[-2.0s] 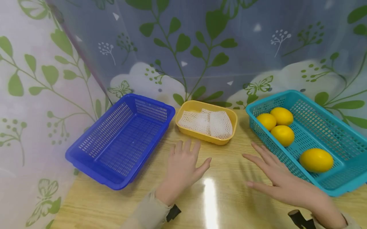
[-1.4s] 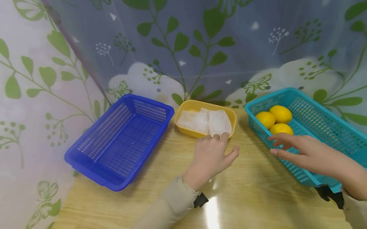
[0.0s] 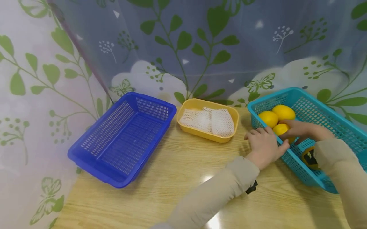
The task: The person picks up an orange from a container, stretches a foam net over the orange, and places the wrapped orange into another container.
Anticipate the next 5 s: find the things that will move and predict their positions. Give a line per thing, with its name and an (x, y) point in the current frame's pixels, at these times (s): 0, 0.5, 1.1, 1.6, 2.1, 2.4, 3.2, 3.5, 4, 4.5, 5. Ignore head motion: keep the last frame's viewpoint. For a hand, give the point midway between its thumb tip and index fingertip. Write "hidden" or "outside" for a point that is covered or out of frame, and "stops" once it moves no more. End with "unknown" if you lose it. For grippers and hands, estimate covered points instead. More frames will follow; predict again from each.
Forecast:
yellow-orange citrus fruit: (283, 133) (283, 132) (287, 132) (295, 124) (280, 129) (265, 138) (230, 160) (225, 164) (221, 167) (217, 170) (216, 170)
left hand: (271, 136) (271, 138) (272, 135) (270, 137) (262, 141) (246, 138) (208, 155) (204, 153) (204, 153) (206, 154) (208, 156)
right hand: (273, 130) (273, 131) (278, 131) (284, 124) (269, 128) (255, 135) (224, 157) (219, 160) (214, 163) (211, 165) (211, 165)

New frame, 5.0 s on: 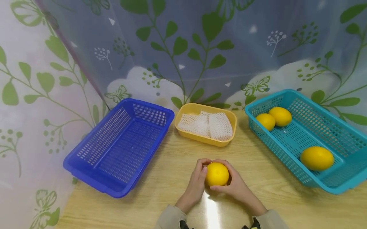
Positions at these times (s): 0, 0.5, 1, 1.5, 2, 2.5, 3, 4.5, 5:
left hand: (208, 161) (214, 163) (217, 168) (217, 168) (218, 172) stops
right hand: (211, 170) (210, 172) (211, 172) (218, 168) (224, 164) (225, 154) (223, 133) (214, 125) (219, 122)

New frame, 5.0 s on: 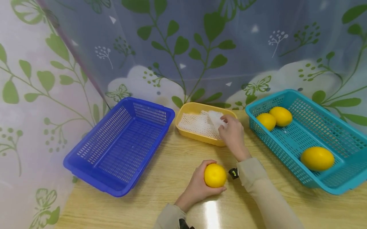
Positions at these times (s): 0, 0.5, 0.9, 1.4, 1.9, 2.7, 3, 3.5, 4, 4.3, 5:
white foam net sleeve: (218, 122) (219, 120) (224, 119) (224, 124) (223, 126) (222, 129) stops
right hand: (220, 122) (225, 117) (231, 119) (235, 125) (235, 126) (234, 129) stops

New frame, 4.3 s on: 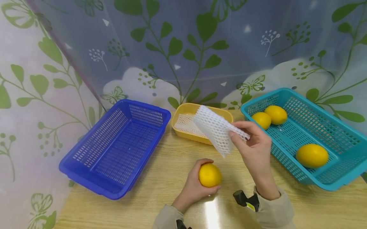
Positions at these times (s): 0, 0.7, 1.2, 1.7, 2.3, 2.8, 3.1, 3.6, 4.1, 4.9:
white foam net sleeve: (216, 129) (216, 130) (215, 132) (216, 147) (213, 163) (210, 170) stops
left hand: (215, 170) (214, 173) (217, 174) (208, 165) (199, 154) (201, 159) (197, 163) (194, 168) stops
right hand: (229, 129) (229, 130) (226, 143) (216, 152) (212, 162) (216, 163) (216, 165) (216, 162) stops

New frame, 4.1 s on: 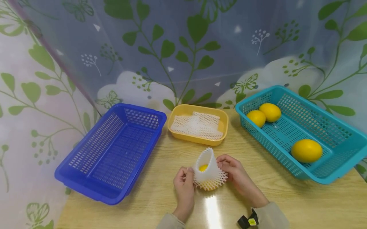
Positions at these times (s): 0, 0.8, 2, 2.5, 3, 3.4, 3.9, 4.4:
yellow-orange citrus fruit: (209, 179) (210, 180) (210, 179) (210, 180) (210, 179) (211, 177) (213, 174) (213, 173)
left hand: (191, 170) (194, 171) (195, 166) (195, 167) (194, 167) (195, 164) (202, 168) (201, 169)
right hand: (216, 161) (216, 162) (219, 167) (218, 170) (219, 171) (219, 168) (220, 166) (221, 166)

